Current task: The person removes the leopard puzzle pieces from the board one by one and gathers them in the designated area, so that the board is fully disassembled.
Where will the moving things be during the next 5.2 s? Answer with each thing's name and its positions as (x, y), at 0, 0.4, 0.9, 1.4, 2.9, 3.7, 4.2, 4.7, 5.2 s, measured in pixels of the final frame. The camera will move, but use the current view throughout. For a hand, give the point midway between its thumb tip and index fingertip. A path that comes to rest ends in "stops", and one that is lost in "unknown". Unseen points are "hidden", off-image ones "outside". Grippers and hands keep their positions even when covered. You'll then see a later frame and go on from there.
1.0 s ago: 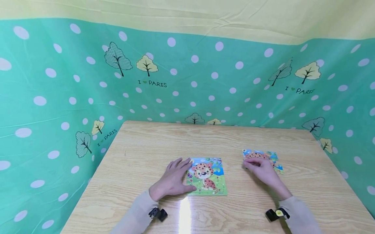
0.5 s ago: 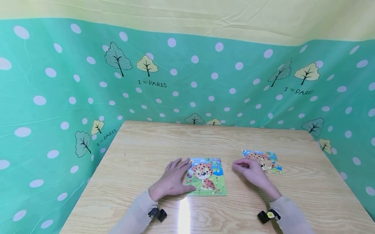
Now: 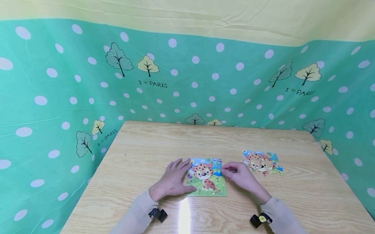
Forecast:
green grass corner puzzle piece: (196, 185) (196, 185) (196, 185) (196, 185) (195, 185) (194, 184) (196, 183) (199, 182) (207, 180)
right hand: (219, 172) (209, 177) (197, 185) (195, 188) (194, 188) (195, 183) (197, 180) (200, 178) (208, 176)

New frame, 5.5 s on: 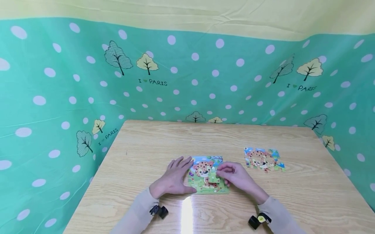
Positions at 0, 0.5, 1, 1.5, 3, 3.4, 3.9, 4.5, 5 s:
green grass corner puzzle piece: (214, 177) (226, 175) (240, 175) (250, 175) (254, 175) stops
right hand: (215, 174) (229, 172) (243, 170) (252, 171) (256, 172) (250, 173) (238, 174) (222, 177) (205, 182)

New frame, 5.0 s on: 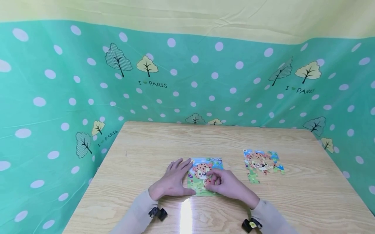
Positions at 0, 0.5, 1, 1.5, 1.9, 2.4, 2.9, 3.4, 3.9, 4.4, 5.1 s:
leopard body puzzle piece: (206, 185) (206, 185) (208, 184) (209, 183) (210, 183) (213, 177) (222, 173) (236, 173) (248, 173) (265, 172) (267, 177)
right hand: (204, 184) (202, 188) (202, 189) (202, 189) (204, 190) (208, 182) (219, 173) (234, 171) (250, 168) (269, 169) (271, 177)

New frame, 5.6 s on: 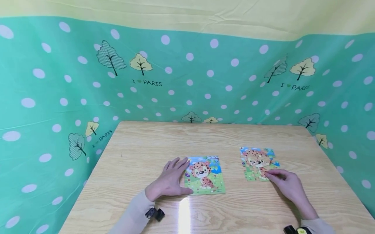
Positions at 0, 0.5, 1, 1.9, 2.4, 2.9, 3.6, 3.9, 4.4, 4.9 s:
green corner puzzle piece with leopard tail: (217, 184) (217, 184) (217, 184) (217, 184) (217, 184) (217, 182) (215, 181) (216, 181) (221, 181) (227, 180)
right hand: (266, 174) (266, 174) (254, 170) (216, 183) (215, 185) (215, 186) (216, 180) (218, 179) (224, 177) (229, 177)

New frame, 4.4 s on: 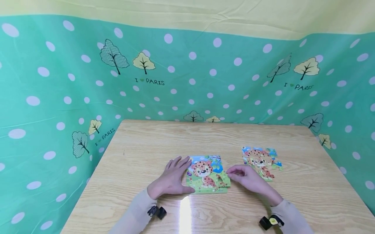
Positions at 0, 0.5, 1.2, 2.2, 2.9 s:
green corner puzzle piece with leopard tail: (223, 180) (229, 180) (247, 176) (274, 175) (280, 177)
right hand: (226, 176) (231, 176) (249, 171) (278, 169) (286, 172)

